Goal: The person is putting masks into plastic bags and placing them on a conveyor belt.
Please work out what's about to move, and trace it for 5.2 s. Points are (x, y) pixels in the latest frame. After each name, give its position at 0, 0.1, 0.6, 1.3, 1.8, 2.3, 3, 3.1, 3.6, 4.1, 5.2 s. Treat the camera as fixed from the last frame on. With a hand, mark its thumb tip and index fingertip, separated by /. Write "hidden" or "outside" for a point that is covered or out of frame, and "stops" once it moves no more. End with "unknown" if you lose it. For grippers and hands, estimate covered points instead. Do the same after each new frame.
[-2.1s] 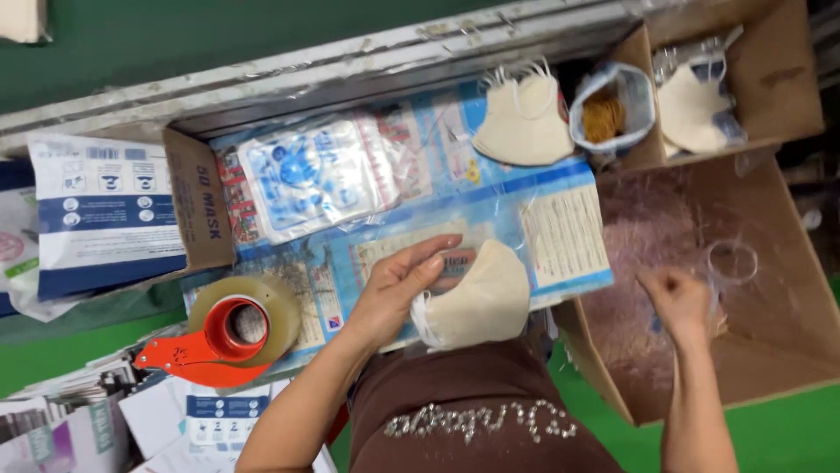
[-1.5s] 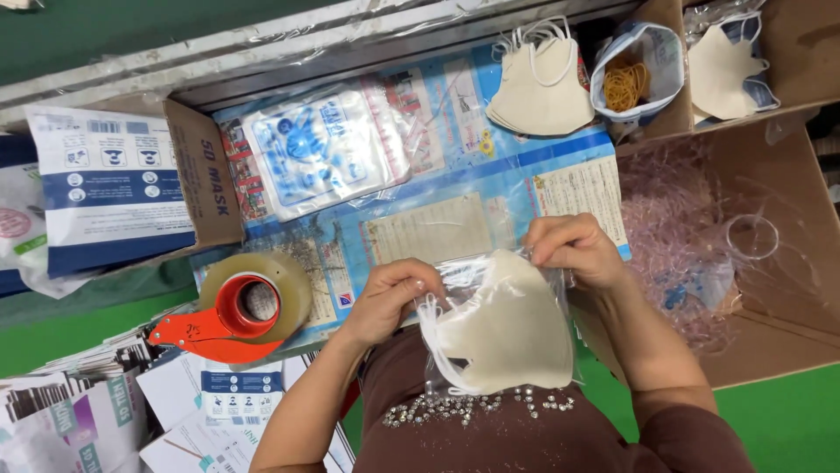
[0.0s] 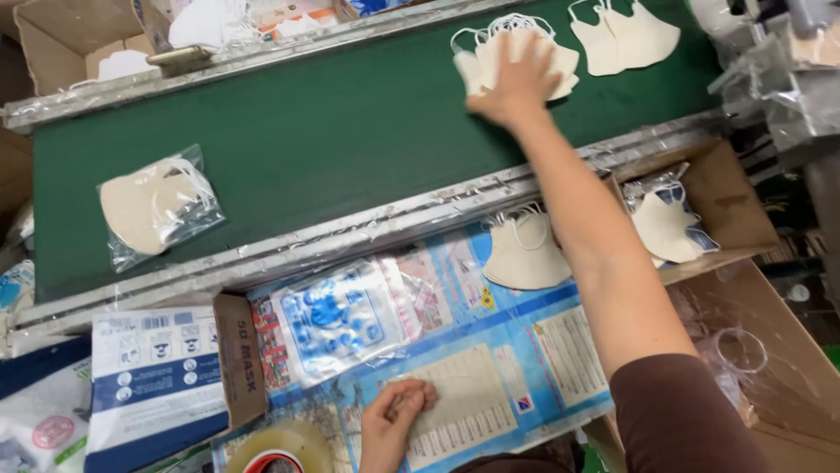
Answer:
stack of cream masks: (516, 63) (520, 55) (411, 340) (479, 431) (445, 421) (470, 462) (431, 296) (419, 295) (442, 353) (448, 362) (468, 455)
clear plastic bag: hidden hidden hidden hidden hidden hidden (316, 331) (316, 328) (335, 391) (396, 421) (425, 472)
left hand: (419, 396)/(422, 384) (416, 400)/(419, 387) (409, 352)/(381, 315) outside/(406, 401) (451, 446)/(439, 395) (456, 461)/(463, 427) (352, 323)/(337, 311) (351, 314)/(342, 308) (361, 384)/(356, 376) (410, 411)/(410, 399) outside/(466, 444)
right hand: (469, 108)/(502, 38) (488, 94)/(512, 41) (456, 331)/(440, 293) (492, 437)/(479, 386) (454, 433)/(450, 385) (460, 434)/(446, 392) (413, 325)/(412, 298) (405, 323)/(405, 292) (432, 378)/(426, 350) (433, 396)/(429, 354) outside/(459, 453)

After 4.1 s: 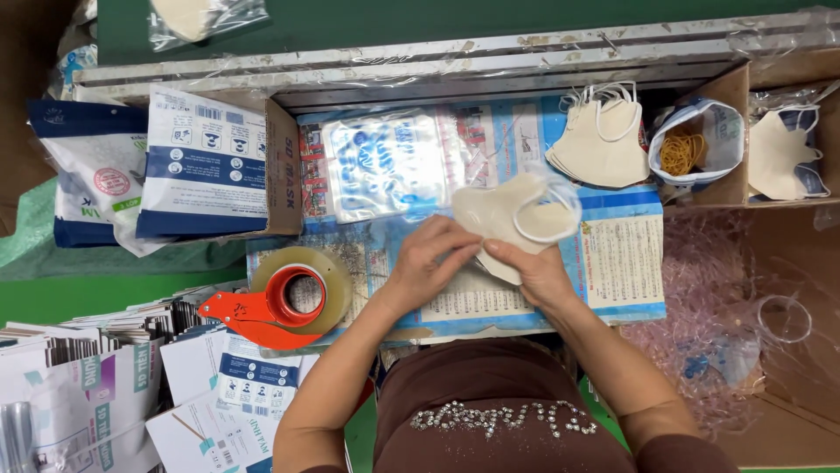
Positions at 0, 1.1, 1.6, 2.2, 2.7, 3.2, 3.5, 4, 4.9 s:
stack of cream masks: (514, 221) (511, 306) (499, 282) (516, 275) (533, 306) (535, 339) (526, 327) (513, 298) (553, 365)
clear plastic bag: (453, 256) (466, 309) (494, 284) (515, 265) (529, 288) (535, 313) (525, 308) (509, 284) (549, 360)
left hand: (471, 248)/(474, 237) (512, 328)/(516, 292) (518, 292)/(516, 237) (498, 286)/(485, 280) (507, 298)/(503, 274) (509, 297)/(502, 241) (504, 296)/(491, 235) (485, 274)/(489, 240) (481, 306)/(494, 316)
right hand: (492, 246)/(495, 212) (504, 337)/(495, 311) (521, 292)/(516, 281) (551, 277)/(546, 264) (580, 246)/(587, 238) (526, 262)/(528, 244) (510, 256)/(507, 226) (813, 261)/(802, 276) (598, 311)/(585, 310)

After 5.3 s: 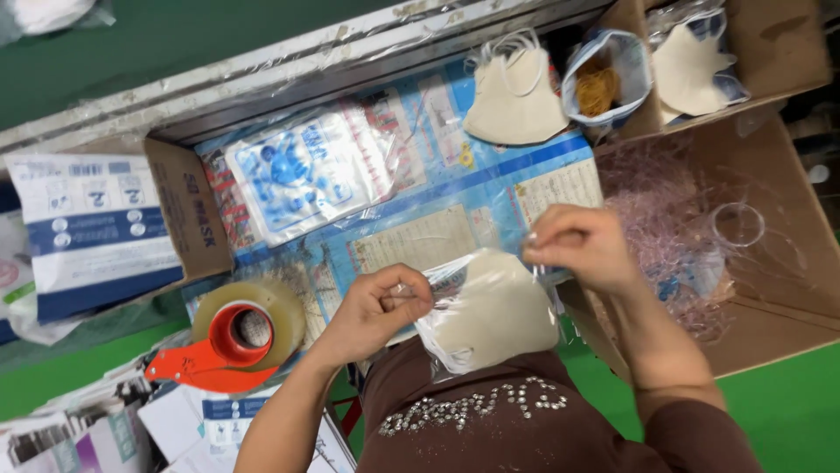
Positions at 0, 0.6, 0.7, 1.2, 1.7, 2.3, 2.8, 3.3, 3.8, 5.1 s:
stack of cream masks: (490, 313) outside outside outside hidden hidden hidden hidden hidden hidden
clear plastic bag: (487, 313) outside outside outside hidden hidden hidden hidden hidden hidden
stack of cream masks: hidden outside outside outside (402, 219) (442, 248) (452, 214) (460, 282) (436, 135) (473, 184)
left hand: (428, 308)/(427, 299) (343, 160)/(326, 140) (355, 189)/(352, 176) (380, 199)/(367, 174) (415, 244)/(395, 201) (439, 265)/(429, 220) (419, 261)/(439, 246) (455, 279)/(455, 239) (351, 161)/(337, 147) (363, 201)/(361, 196)
right hand: (530, 252)/(530, 240) outside outside outside (439, 253)/(426, 176) (450, 249)/(450, 194) (468, 257)/(467, 223) (457, 267)/(441, 216) (420, 174)/(417, 150) (456, 211)/(464, 172)

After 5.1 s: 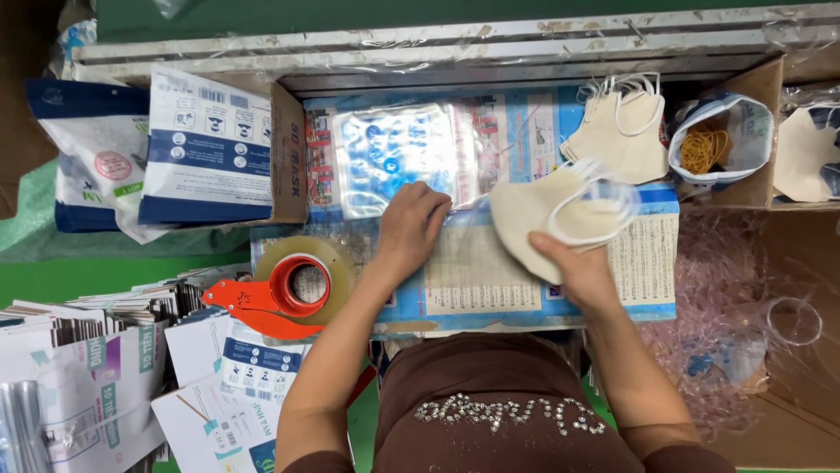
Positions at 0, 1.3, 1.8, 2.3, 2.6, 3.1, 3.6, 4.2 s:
stack of cream masks: (558, 217) (512, 322) (494, 293) (508, 296) (521, 329) (519, 340) (524, 329) (509, 315)
clear plastic bag: (409, 171) (474, 326) (491, 293) (508, 279) (524, 309) (520, 318) (530, 313) (510, 300)
left hand: (445, 204)/(444, 199) (521, 322)/(514, 297) (519, 298)/(513, 274) (502, 298)/(492, 278) (514, 307)/(521, 249) (512, 313)/(512, 234) (524, 314)/(537, 236) (504, 291)/(507, 231)
right hand: (530, 238)/(544, 202) (504, 326)/(494, 290) (518, 302)/(512, 283) (563, 271)/(566, 261) (582, 275)/(588, 269) (528, 245)/(532, 228) (592, 272)/(600, 261) (780, 299)/(784, 302)

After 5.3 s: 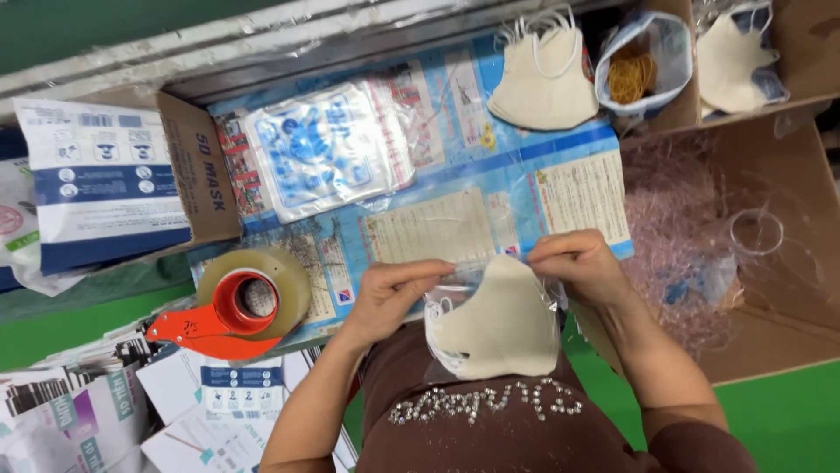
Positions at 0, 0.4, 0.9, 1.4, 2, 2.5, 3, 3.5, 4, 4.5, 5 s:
stack of cream masks: (496, 322) (480, 304) outside outside stops
clear plastic bag: (492, 319) (474, 309) (172, 24) outside stops
stack of cream masks: hidden hidden outside outside (420, 161) (487, 271) (456, 266) (487, 184) (492, 199) (481, 236) (482, 278)
left hand: (433, 275)/(444, 263) (420, 283)/(428, 282) (203, 122)/(171, 108) (354, 210)/(355, 198) (425, 189)/(414, 164) (354, 262)/(414, 205) (460, 279)/(456, 243) (380, 162)/(351, 128) (382, 182)/(384, 152) (469, 262)/(468, 206) (476, 271)/(482, 241)
right hand: (538, 269)/(532, 259) (535, 277)/(532, 270) outside outside (472, 221)/(455, 145) (495, 249)/(483, 220) (463, 258)/(461, 212) (467, 217)/(470, 191) (483, 214)/(485, 198) (481, 250)/(479, 213) (472, 266)/(468, 215)

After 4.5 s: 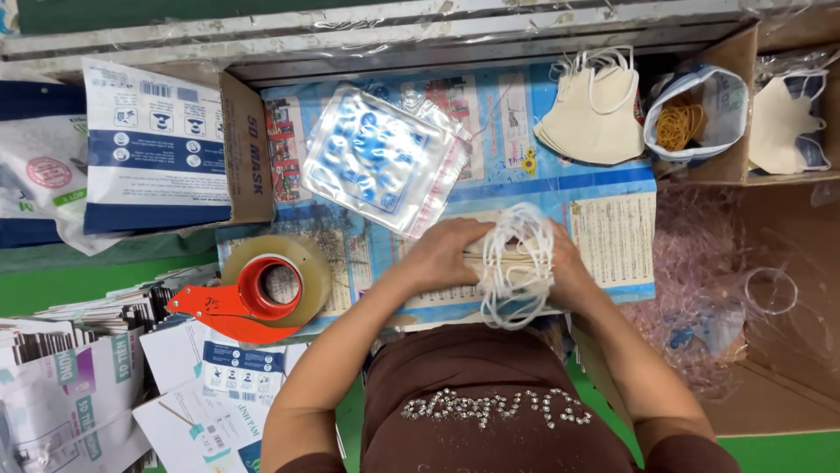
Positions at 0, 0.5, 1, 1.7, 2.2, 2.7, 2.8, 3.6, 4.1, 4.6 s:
stack of cream masks: (512, 263) (509, 304) (488, 169) (495, 214) (496, 262) (501, 279) (496, 256) (521, 323) (539, 327) (541, 324)
clear plastic bag: hidden hidden (382, 165) (415, 238) (476, 266) (506, 262) (504, 241) (514, 299) (533, 305) (531, 308)
left hand: (496, 287)/(501, 231) (503, 296)/(513, 268) (412, 178)/(409, 171) (447, 263)/(446, 243) (500, 302)/(498, 242) (482, 255)/(481, 245) (478, 248)/(470, 243) (503, 285)/(496, 221) (514, 294)/(530, 244) (519, 292)/(530, 218)
right hand: (507, 275)/(510, 239) (497, 290)/(499, 239) (461, 193)/(462, 178) (477, 238)/(474, 212) (494, 293)/(485, 270) (549, 242)/(568, 212) (570, 239)/(612, 191) (514, 236)/(517, 209) (727, 257)/(728, 250) (548, 230)/(556, 213)

